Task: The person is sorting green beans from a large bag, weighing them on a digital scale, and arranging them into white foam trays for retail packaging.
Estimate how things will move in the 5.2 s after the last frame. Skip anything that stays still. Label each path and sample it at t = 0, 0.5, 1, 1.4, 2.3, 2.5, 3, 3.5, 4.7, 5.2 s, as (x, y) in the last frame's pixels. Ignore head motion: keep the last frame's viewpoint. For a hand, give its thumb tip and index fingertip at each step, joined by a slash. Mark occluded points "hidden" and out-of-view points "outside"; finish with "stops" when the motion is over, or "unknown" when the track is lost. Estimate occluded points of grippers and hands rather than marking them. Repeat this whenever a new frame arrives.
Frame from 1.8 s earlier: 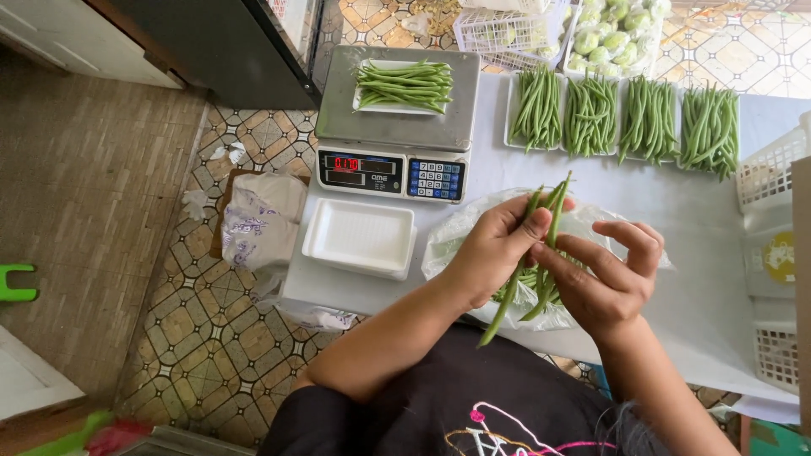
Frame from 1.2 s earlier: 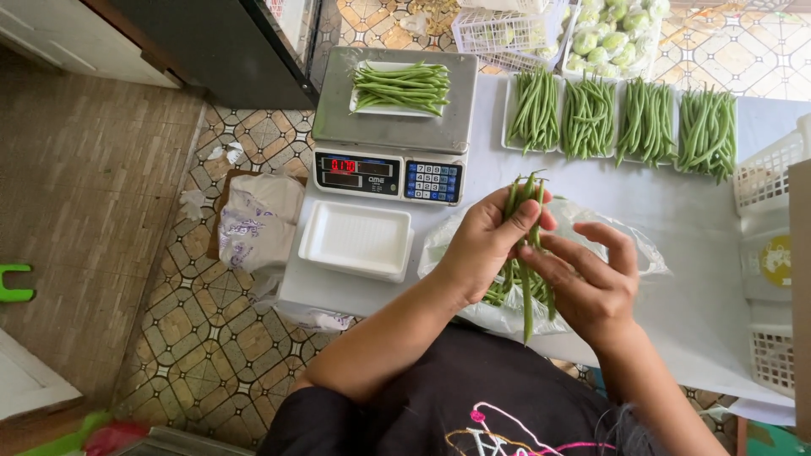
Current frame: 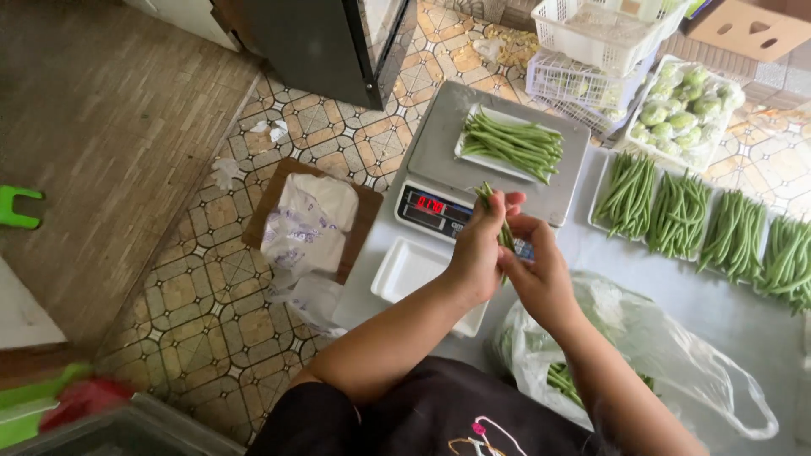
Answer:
small bunch of green beans: (498, 222) (505, 136) hidden hidden hidden hidden hidden hidden hidden hidden
left hand: (493, 192)/(511, 197) (498, 144)/(487, 135) (475, 131)/(480, 108) (510, 159)/(512, 113) (504, 157)/(501, 113) (502, 154)/(503, 111) (316, 149)/(295, 141) (401, 186)/(400, 174) (553, 327)/(594, 289) (552, 322)/(595, 285)
right hand: (497, 245)/(511, 222) (527, 160)/(521, 151) (518, 144)/(513, 131) (508, 148)/(517, 124) (501, 158)/(517, 121) (501, 157)/(516, 117) (588, 126)/(637, 67) (672, 310)/(650, 295) (585, 300)/(586, 306) (577, 301)/(582, 307)

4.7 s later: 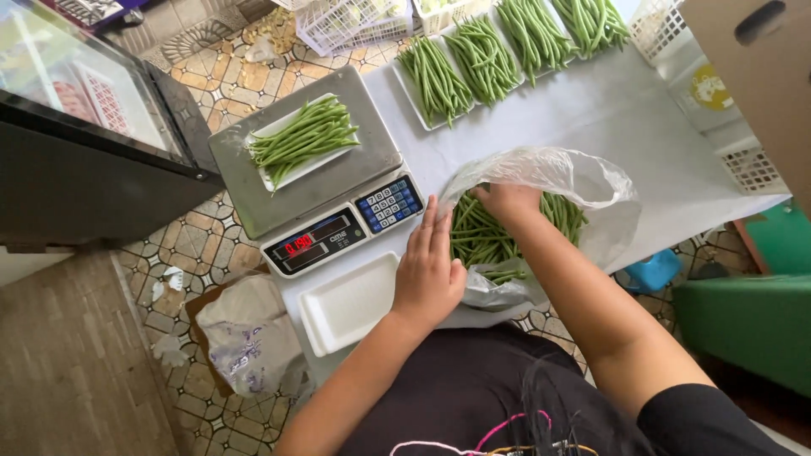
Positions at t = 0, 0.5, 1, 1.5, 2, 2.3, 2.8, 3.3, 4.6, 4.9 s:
pair of green beans: hidden hidden (523, 226) (571, 218) (449, 206) (401, 214) (389, 216) (400, 216) (297, 113) (308, 116)
left hand: (453, 265)/(450, 210) (453, 260)/(450, 204) (471, 238)/(473, 213) (506, 193)/(545, 181) (404, 176)/(418, 136) (363, 177)/(381, 182) (385, 211)/(392, 190) (393, 210)/(406, 198) (240, 219)/(238, 217) (238, 230)/(238, 227)
right hand: (480, 198)/(487, 200) (477, 203)/(486, 202) (531, 222)/(521, 219) (590, 252)/(592, 244) (490, 252)/(487, 248) (491, 257)/(463, 238) (430, 235)/(421, 227) (432, 240)/(432, 233) (316, 96)/(317, 96) (328, 97)/(330, 101)

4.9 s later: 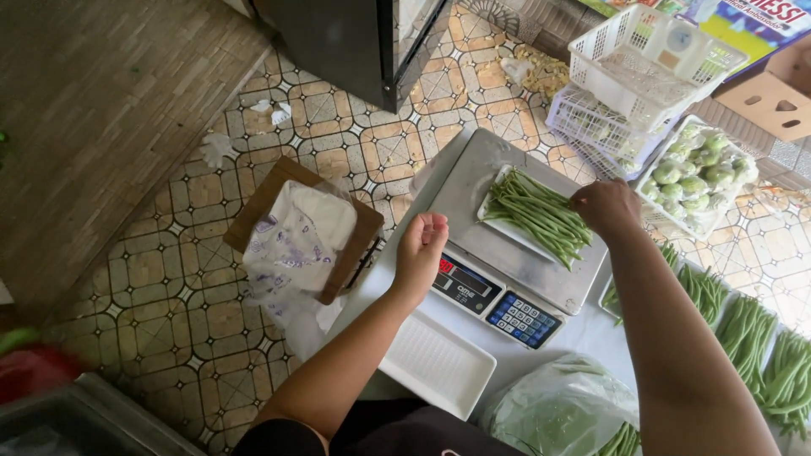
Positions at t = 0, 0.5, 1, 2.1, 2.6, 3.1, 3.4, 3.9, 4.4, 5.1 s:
white foam tray of green beans: (536, 217) (536, 217) (536, 217) (536, 217) (536, 217) (536, 217) (537, 215) (637, 235) (784, 435) outside
left hand: (445, 228)/(445, 225) (432, 240)/(432, 235) (426, 242)/(425, 236) (381, 249)/(380, 244) (377, 247)/(376, 242) (301, 272)/(296, 263) (290, 274)/(283, 269) (313, 278)/(310, 273) (385, 294)/(383, 287) (400, 340)/(398, 330)
right hand: (577, 205)/(571, 206) (576, 203)/(565, 196) (573, 204)/(552, 188) (640, 208)/(653, 177) (554, 249)/(579, 169) (514, 258)/(533, 172) (514, 251)/(527, 176) (603, 267)/(642, 189) (736, 435)/outside outside

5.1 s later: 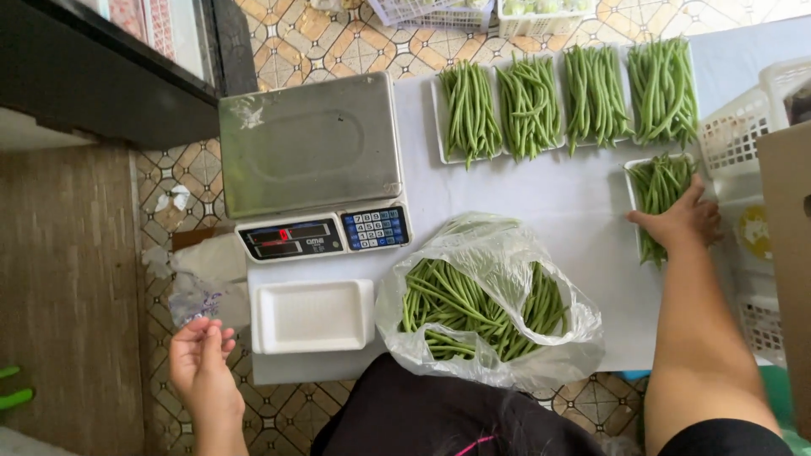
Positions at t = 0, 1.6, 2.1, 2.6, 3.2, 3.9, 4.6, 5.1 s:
white foam tray of green beans: (663, 203) (639, 220) stops
empty white foam tray: (312, 315) (286, 217) (316, 137) (304, 139) stops
handful of green beans: hidden hidden hidden hidden hidden (542, 311) (521, 296) (545, 316)
left hand: (215, 329)/(207, 324) (221, 237)/(219, 232) (262, 136)/(253, 138) (261, 172)/(238, 150) (428, 328)/(430, 310) (409, 324)/(412, 311) (440, 413)/(462, 421) (428, 418)/(447, 417)

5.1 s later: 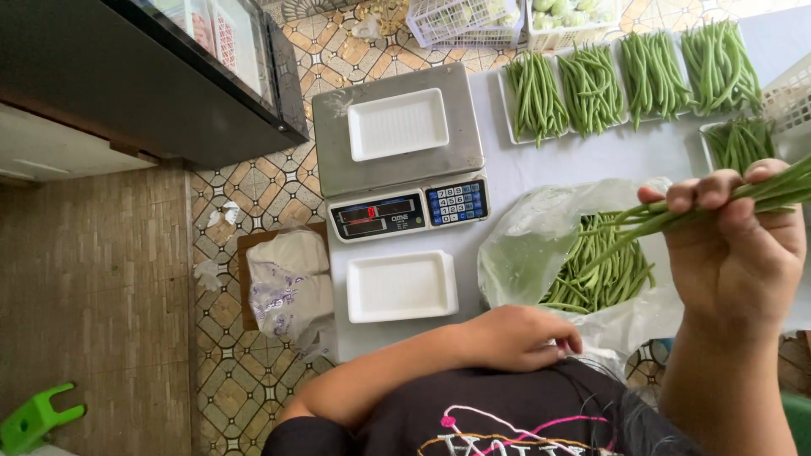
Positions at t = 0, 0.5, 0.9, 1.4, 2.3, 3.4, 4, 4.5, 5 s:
handful of green beans: (716, 203) (675, 214) (569, 236) (478, 239) (449, 235) (439, 238) (454, 242) (493, 242) (449, 235)
left hand: (559, 353)/(576, 353) (584, 334)/(588, 256) (542, 208)/(571, 187) (468, 199)/(491, 228) (465, 221)/(476, 208) (451, 215)/(476, 197) (471, 219)/(486, 222) (520, 246)/(527, 244) (458, 215)/(487, 203)
right hand: (735, 206)/(751, 178) (701, 201)/(704, 192) (560, 246)/(577, 244) (490, 250)/(488, 235) (478, 184)/(482, 182) (558, 246)/(552, 232) (593, 224)/(594, 222) (511, 179)/(508, 146) (462, 169)/(466, 161)

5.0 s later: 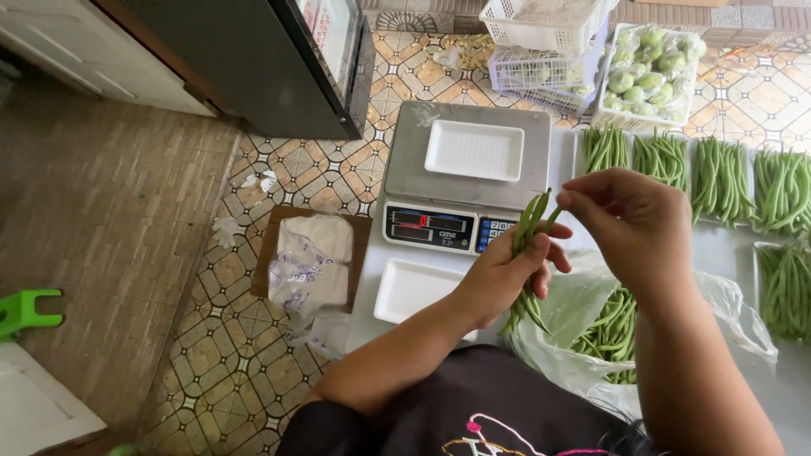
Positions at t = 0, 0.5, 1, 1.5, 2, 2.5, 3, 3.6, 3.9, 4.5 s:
handful of green beans: (527, 253) (530, 260) (533, 268) (531, 269) (537, 241) (539, 241) (518, 255) (521, 265) (514, 266) (485, 233)
left hand: (545, 237)/(569, 237) (557, 244)/(573, 252) (538, 232)/(577, 236) (546, 242)/(562, 205) (547, 252)/(528, 193) (547, 253)/(543, 209) (532, 238)/(554, 237) (536, 239)/(554, 240) (519, 227)/(540, 233) (472, 213)/(489, 212)
right hand: (562, 197)/(568, 191) (556, 210)/(553, 201) (569, 211)/(564, 213) (560, 222)/(552, 221) (555, 237)/(543, 209) (561, 209)/(561, 213) (573, 206)/(551, 177) (540, 215)/(532, 206) (535, 222)/(549, 176) (502, 258)/(507, 253)

